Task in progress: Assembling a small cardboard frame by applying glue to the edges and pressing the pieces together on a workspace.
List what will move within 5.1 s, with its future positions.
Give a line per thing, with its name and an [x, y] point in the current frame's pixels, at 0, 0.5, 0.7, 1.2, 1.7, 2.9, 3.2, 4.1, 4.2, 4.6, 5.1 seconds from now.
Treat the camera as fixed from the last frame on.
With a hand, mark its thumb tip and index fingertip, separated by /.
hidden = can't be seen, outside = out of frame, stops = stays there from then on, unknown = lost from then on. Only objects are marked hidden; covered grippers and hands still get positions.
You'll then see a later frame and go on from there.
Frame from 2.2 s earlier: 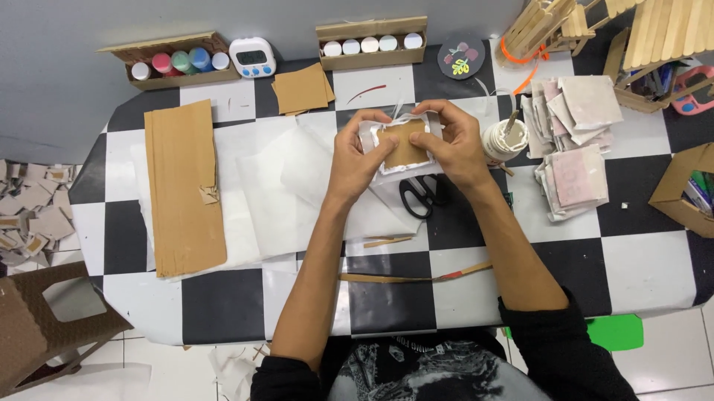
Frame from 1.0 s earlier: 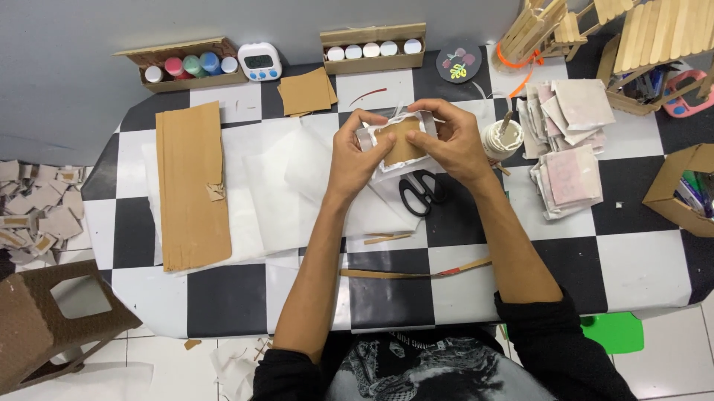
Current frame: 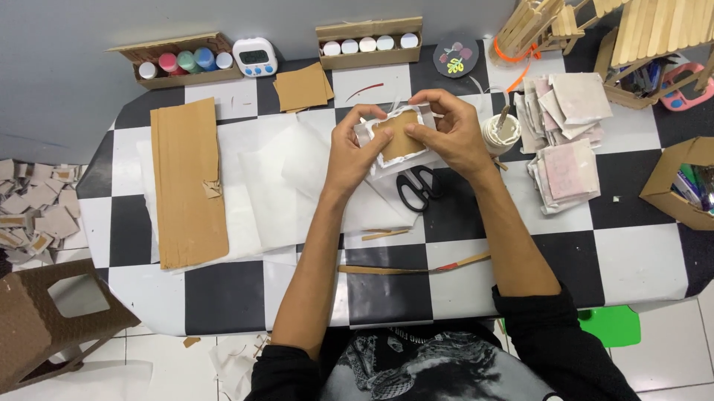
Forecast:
cardboard square glued on white paper: [398, 137] [396, 120] [407, 112] [407, 120] [405, 124] [421, 109] [408, 122] stops
left hand: [391, 129]/[385, 112] [383, 121]/[375, 120] [400, 127]/[385, 119] [375, 116]/[383, 113] [376, 114]/[383, 119] [403, 138]/[385, 109] [371, 115]/[375, 107] [377, 117]/[383, 114] [381, 118]/[383, 113] [383, 118]/[381, 111] [380, 118]/[365, 93]
right hand: [405, 129]/[411, 102] [396, 120]/[419, 85] [406, 110]/[440, 77] [408, 114]/[436, 74] [400, 122]/[428, 74] [420, 103]/[450, 71] [407, 119]/[432, 76] [401, 126]/[412, 88] stops

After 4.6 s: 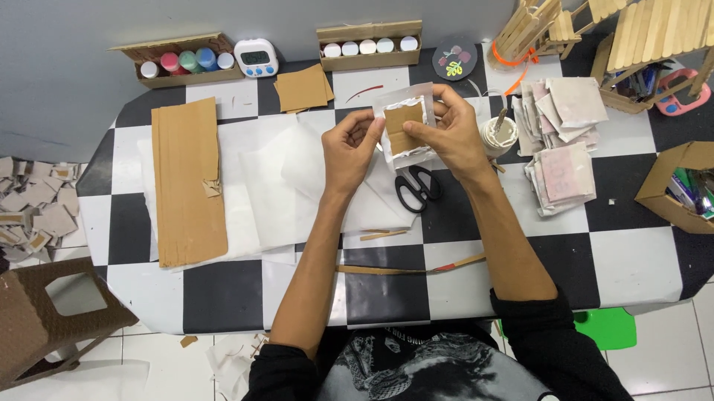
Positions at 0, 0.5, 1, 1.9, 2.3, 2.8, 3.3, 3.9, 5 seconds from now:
cardboard square glued on white paper: [405, 127] [405, 125] [401, 130] [421, 111] [423, 109] [424, 107] [425, 108] [383, 82] [375, 83]
left hand: [382, 119]/[381, 112] [379, 118]/[364, 94] [374, 117]/[375, 113] [385, 124]/[383, 102] [400, 142]/[406, 136] [398, 131]/[399, 134] [398, 132]/[398, 124] [377, 118]/[376, 116] [375, 118]/[377, 117]
right hand: [400, 127]/[412, 92] [399, 124]/[413, 92] [396, 129]/[409, 96] [419, 105]/[435, 81] [422, 103]/[434, 82] [423, 104]/[435, 79] [423, 104]/[435, 79] [397, 121]/[400, 104] [417, 107]/[416, 105]

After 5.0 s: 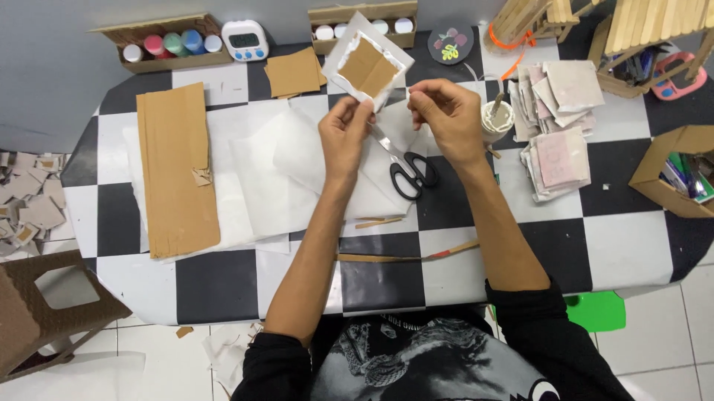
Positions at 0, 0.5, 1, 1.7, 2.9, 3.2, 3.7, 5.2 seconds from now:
cardboard square glued on white paper: [367, 66] [376, 63] [385, 69] [401, 84] [411, 101] [375, 84] [395, 79] [398, 81]
small green stapler: [495, 183] [495, 183] [494, 194] [438, 130] [438, 152] [438, 160] [450, 166] [450, 166]
left hand: [368, 103]/[370, 102] [382, 102]/[384, 97] [396, 105]/[390, 97] [418, 116]/[411, 113] [423, 127]/[422, 129] [395, 110]/[393, 113] [415, 106]/[411, 111] [389, 105]/[398, 113]
right hand: [411, 91]/[410, 89] [494, 186]/[514, 191] [479, 198]/[495, 179] [414, 137]/[423, 103] [425, 122]/[421, 133] [411, 172]/[424, 142] [423, 102]/[417, 108] [421, 99]/[413, 106]

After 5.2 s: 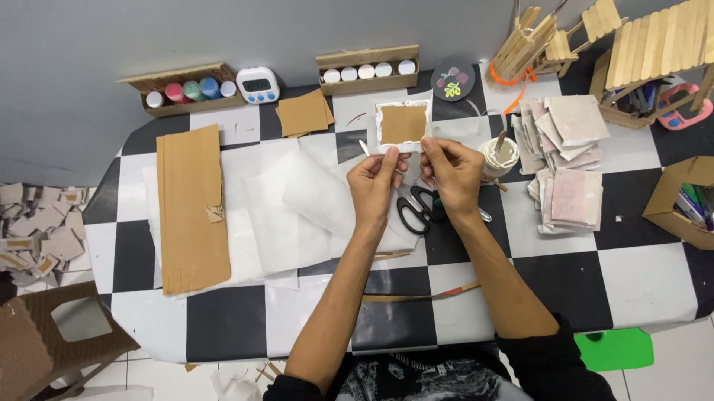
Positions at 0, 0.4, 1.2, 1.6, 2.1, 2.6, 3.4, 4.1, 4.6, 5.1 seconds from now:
cardboard square glued on white paper: [403, 123] [402, 121] [385, 140] [383, 142] [384, 142] [388, 142] [391, 145] [404, 144] [398, 128] [390, 127]
left hand: [395, 146]/[404, 152] [393, 145]/[400, 150] [384, 144]/[375, 138] [381, 146]/[369, 139] [382, 147]/[368, 138] [389, 150]/[376, 139] [388, 151]/[373, 140] [381, 148]/[366, 125] [421, 158]/[409, 147] [395, 151]/[399, 153]
right hand: [425, 139]/[418, 146] [427, 137]/[419, 145] [416, 147]/[408, 152] [420, 144]/[407, 145] [416, 147]/[410, 164] [412, 150]/[409, 161] [412, 153]/[409, 144] [440, 134]/[426, 136] [435, 138]/[424, 141] [423, 145]/[415, 144]

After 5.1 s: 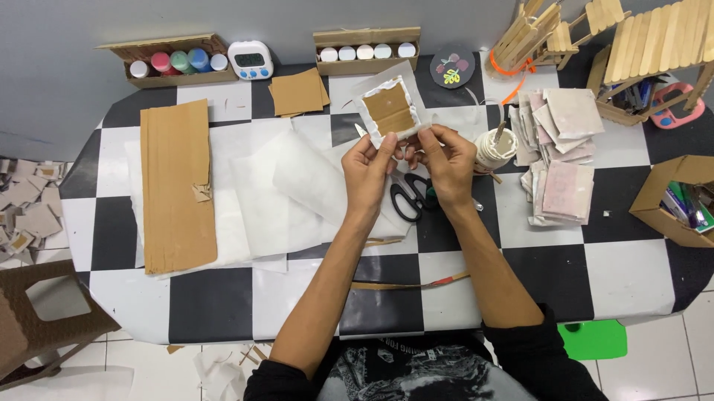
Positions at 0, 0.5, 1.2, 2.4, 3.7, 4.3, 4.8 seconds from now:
cardboard square glued on white paper: [389, 109] [401, 111] [402, 110] [405, 108] [390, 111] [396, 112] [396, 116]
left hand: [394, 134]/[396, 137] [410, 138]/[410, 147] [405, 138]/[408, 143] [401, 137]/[405, 141] [401, 135]/[392, 133] [388, 133]/[393, 136] [374, 127]/[379, 131]

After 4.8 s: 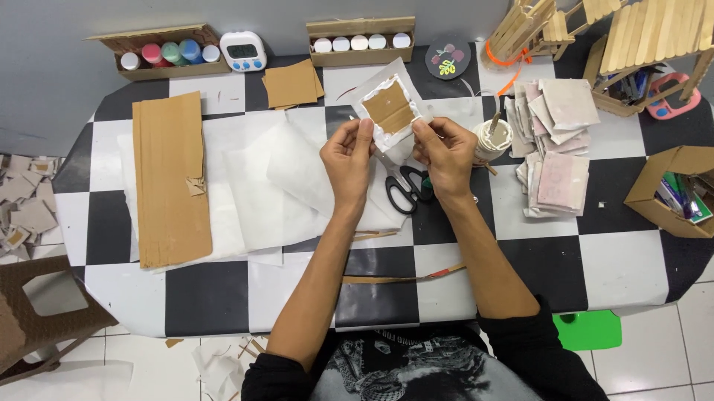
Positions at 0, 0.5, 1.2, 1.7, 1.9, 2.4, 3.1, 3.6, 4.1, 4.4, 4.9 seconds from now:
cardboard square glued on white paper: [389, 107] [385, 105] [385, 105] [384, 105] [385, 105] [385, 108] [402, 127] [396, 145] [405, 125] [401, 137] [392, 139]
left hand: [367, 119]/[372, 123] [400, 127]/[389, 128] [397, 128]/[389, 129] [399, 129]/[390, 126] [400, 128]/[390, 126] [403, 130]/[391, 130] [397, 141]/[392, 131] [389, 136]/[380, 124] [394, 113]/[388, 107] [389, 128]/[386, 114] [385, 130]/[385, 112]
right hand: [415, 122]/[415, 128] [413, 121]/[411, 130] [410, 123]/[408, 132] [412, 118]/[408, 131] [411, 122]/[410, 125] [412, 122]/[411, 125] [417, 125]/[420, 121] [408, 134]/[407, 126] [420, 112]/[423, 94] [415, 124]/[418, 109] [426, 119]/[424, 107]

